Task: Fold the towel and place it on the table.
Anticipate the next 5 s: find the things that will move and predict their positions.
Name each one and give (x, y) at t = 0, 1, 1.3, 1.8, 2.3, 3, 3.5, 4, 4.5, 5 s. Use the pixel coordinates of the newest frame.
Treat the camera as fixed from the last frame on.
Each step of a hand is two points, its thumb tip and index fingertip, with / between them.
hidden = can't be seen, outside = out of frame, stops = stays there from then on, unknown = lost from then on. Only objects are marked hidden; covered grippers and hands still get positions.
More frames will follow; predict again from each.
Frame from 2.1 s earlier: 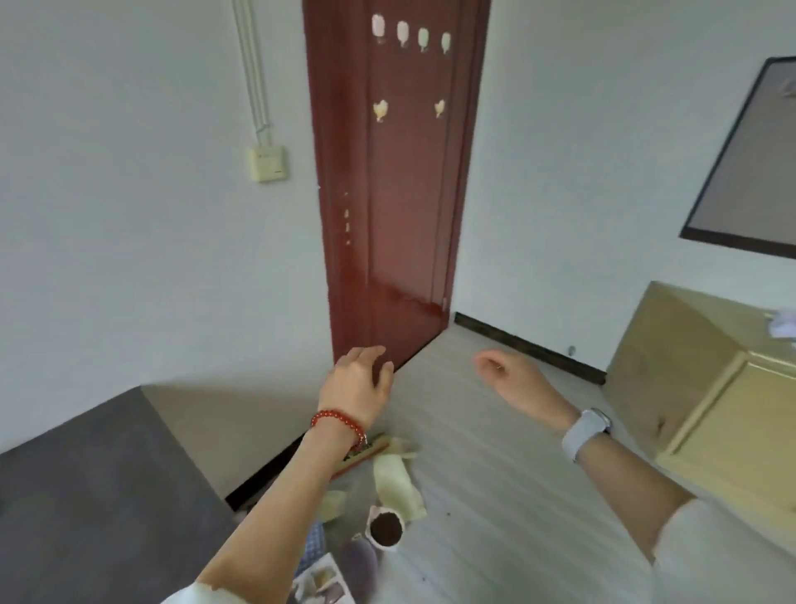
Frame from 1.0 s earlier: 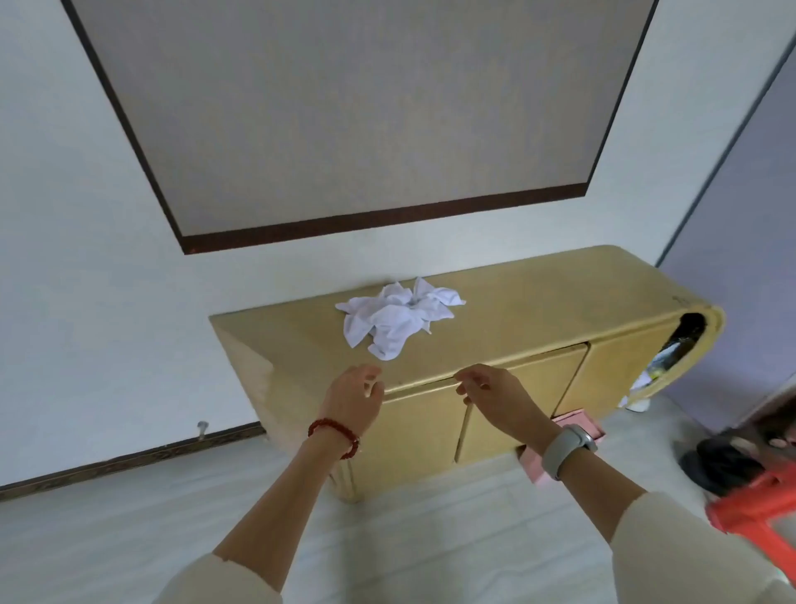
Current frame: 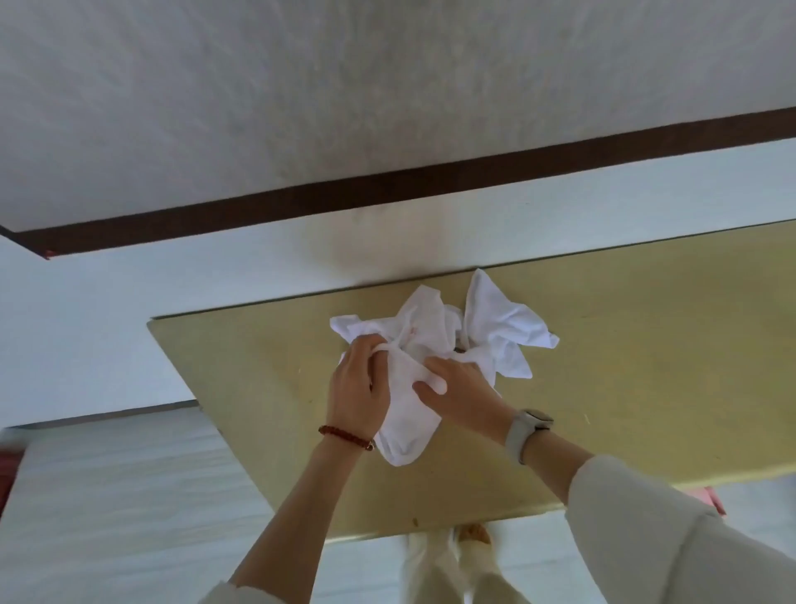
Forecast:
white terry hand towel: (408, 401) outside (766, 351) (756, 369) (727, 373) (731, 376) (737, 367) (733, 372) (699, 334) (703, 335)
left hand: (376, 347)/(386, 348) outside (670, 355)/(687, 357) (711, 306)/(713, 299) (686, 301)/(685, 298) (696, 297)/(676, 292) (709, 312)/(702, 296) (714, 342)/(705, 319) (734, 373)/(732, 362) (739, 404)/(749, 395)
right hand: (416, 381)/(429, 390) outside outside outside outside outside outside outside outside outside

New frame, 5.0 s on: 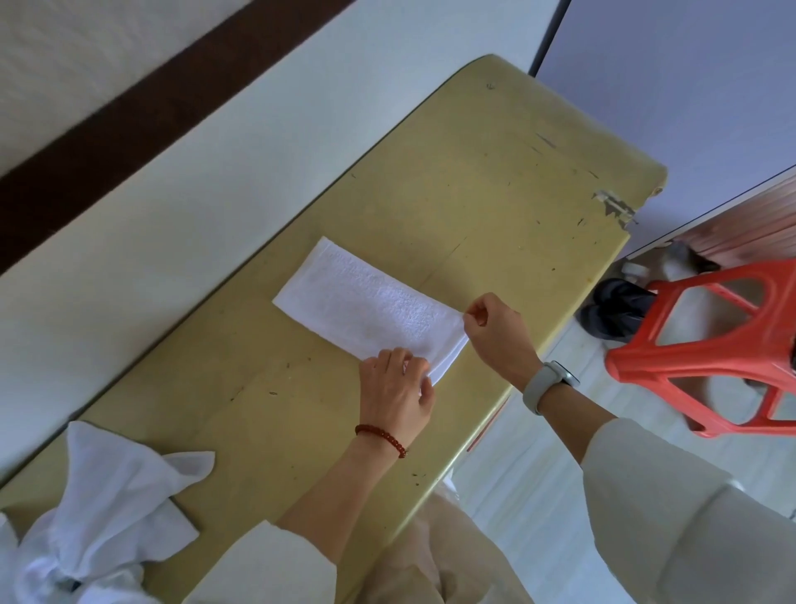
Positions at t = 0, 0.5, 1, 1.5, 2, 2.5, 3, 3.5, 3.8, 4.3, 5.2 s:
white terry hand towel: (376, 313) (374, 313) (377, 313) (375, 323) (376, 332) (379, 329) (374, 336) (368, 322) (368, 323) (368, 324) (358, 329)
left hand: (420, 387)/(419, 378) (408, 405)/(426, 397) (405, 401)/(425, 398) (370, 420)/(388, 424) (388, 425)/(387, 426) (382, 405)/(388, 406) (339, 336)/(341, 333) (318, 292)/(319, 290) (314, 297)/(320, 295) (314, 297)/(317, 294) (339, 365)/(334, 367)
right hand: (470, 313)/(470, 313) (471, 331)/(461, 322) (478, 337)/(467, 320) (485, 399)/(449, 373) (457, 388)/(451, 391) (449, 395)/(447, 391) (415, 328)/(421, 331) (391, 274)/(400, 289) (387, 275)/(388, 284) (381, 273)/(390, 257) (345, 326)/(327, 295)

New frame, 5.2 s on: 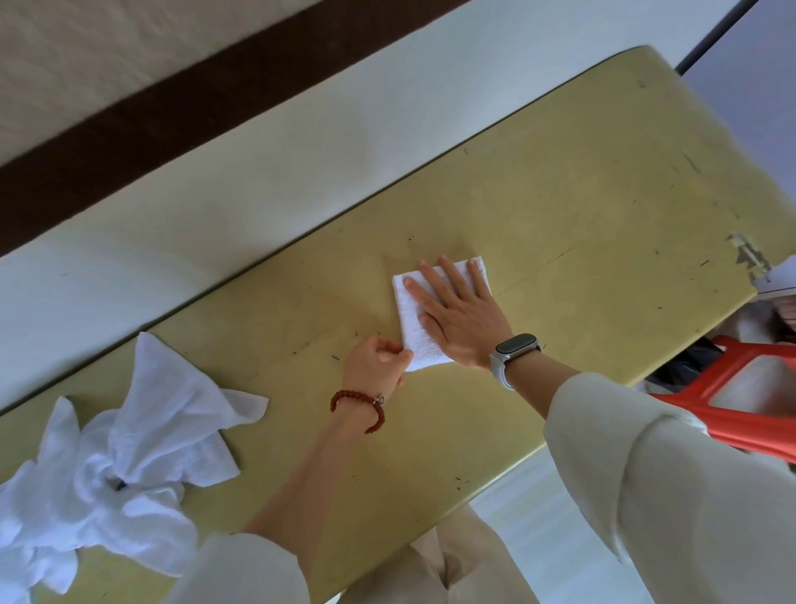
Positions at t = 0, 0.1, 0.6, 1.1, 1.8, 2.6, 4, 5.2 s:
white terry hand towel: (435, 316) (434, 316) (442, 314) (447, 311) (452, 312) outside hidden hidden
left hand: (408, 348)/(401, 349) (402, 344)/(398, 343) (429, 313)/(414, 282) (430, 319)/(412, 279) (430, 318)/(411, 276) outside unknown
right hand: (424, 311)/(411, 273) (423, 311)/(410, 277) (455, 301)/(457, 270) (465, 299)/(464, 272) (486, 296)/(482, 303) outside unknown

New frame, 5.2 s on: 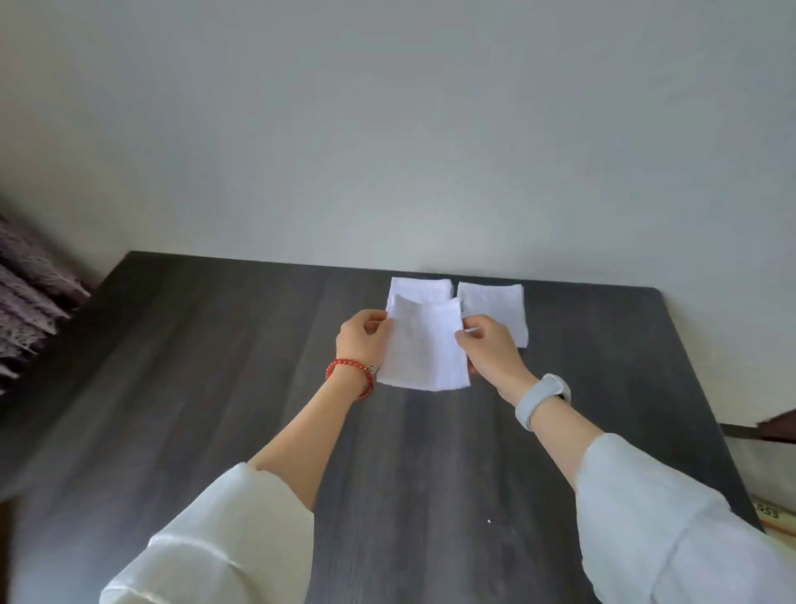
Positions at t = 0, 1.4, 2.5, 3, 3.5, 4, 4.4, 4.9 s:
white terry hand towel: (424, 344) (423, 296) outside hidden hidden hidden hidden hidden
left hand: (388, 320)/(391, 316) (409, 293)/(400, 272) unknown
right hand: (458, 332)/(453, 332) (429, 303)/(447, 297) unknown

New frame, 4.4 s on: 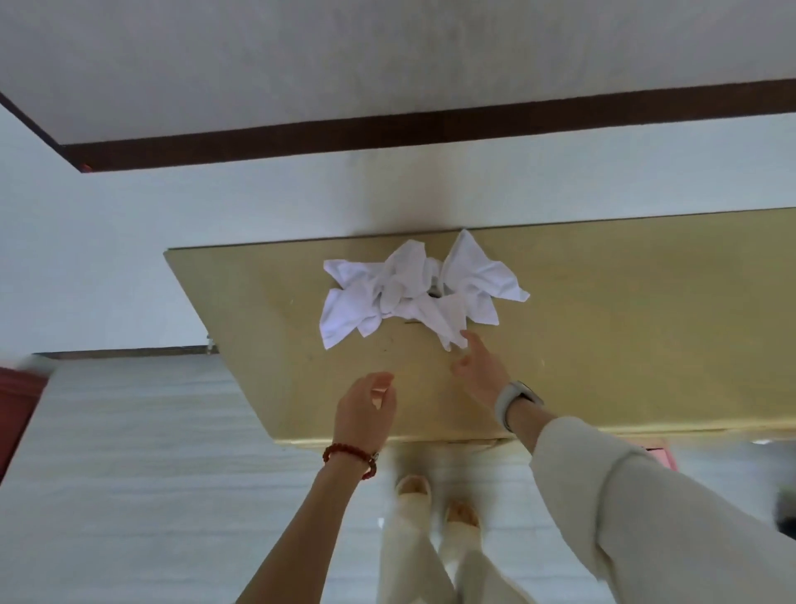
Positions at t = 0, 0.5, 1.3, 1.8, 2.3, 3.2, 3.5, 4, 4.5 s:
white terry hand towel: (435, 314) (462, 276) outside outside (720, 343) (713, 331) stops
left hand: (390, 385)/(394, 375) (464, 250)/(469, 234) outside outside (647, 333)/(652, 343) (679, 259)/(673, 261) (674, 262)/(671, 261) (684, 263)/(681, 258) (723, 279)/(710, 290)
right hand: (458, 363)/(458, 330) (483, 232)/(477, 238) outside outside outside/(795, 429) outside outside outside (770, 301)/(758, 308)

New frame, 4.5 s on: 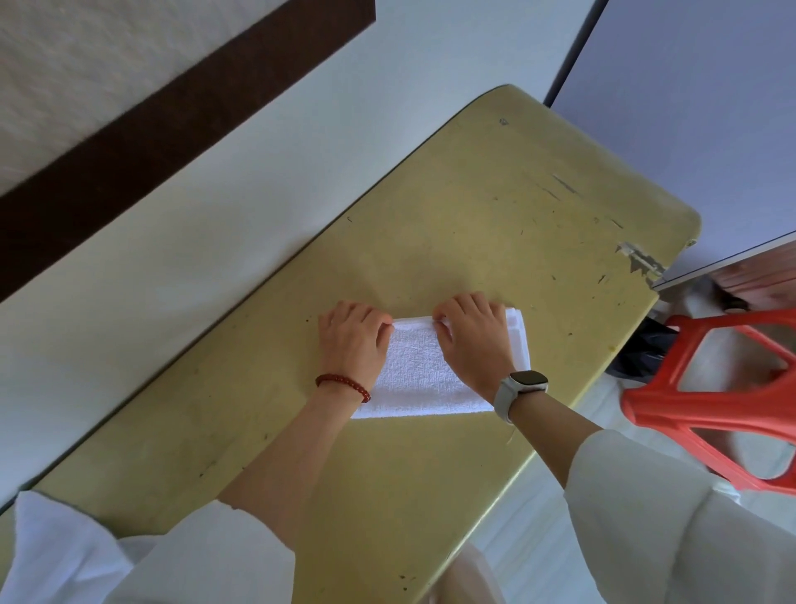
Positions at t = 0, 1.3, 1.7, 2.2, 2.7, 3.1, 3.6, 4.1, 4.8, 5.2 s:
white terry hand towel: (420, 366) (424, 364) (426, 365) (431, 364) (426, 365) (430, 355) (393, 380) (388, 379) (399, 411) (399, 406)
left hand: (385, 324)/(386, 335) (343, 351)/(333, 323) (345, 352)/(337, 330) (344, 349)/(339, 329) (362, 356)/(338, 321) (368, 342)/(343, 308) (387, 381)/(379, 353) (386, 481)/(395, 473) (376, 491)/(392, 472) (334, 381)/(346, 371)
right hand: (442, 318)/(441, 325) (513, 317)/(520, 314) (521, 320)/(519, 319) (527, 319)/(524, 318) (482, 347)/(499, 321) (507, 344)/(504, 315) (482, 446)/(470, 439) (488, 446)/(484, 449) (488, 470)/(480, 471) (445, 360)/(430, 349)

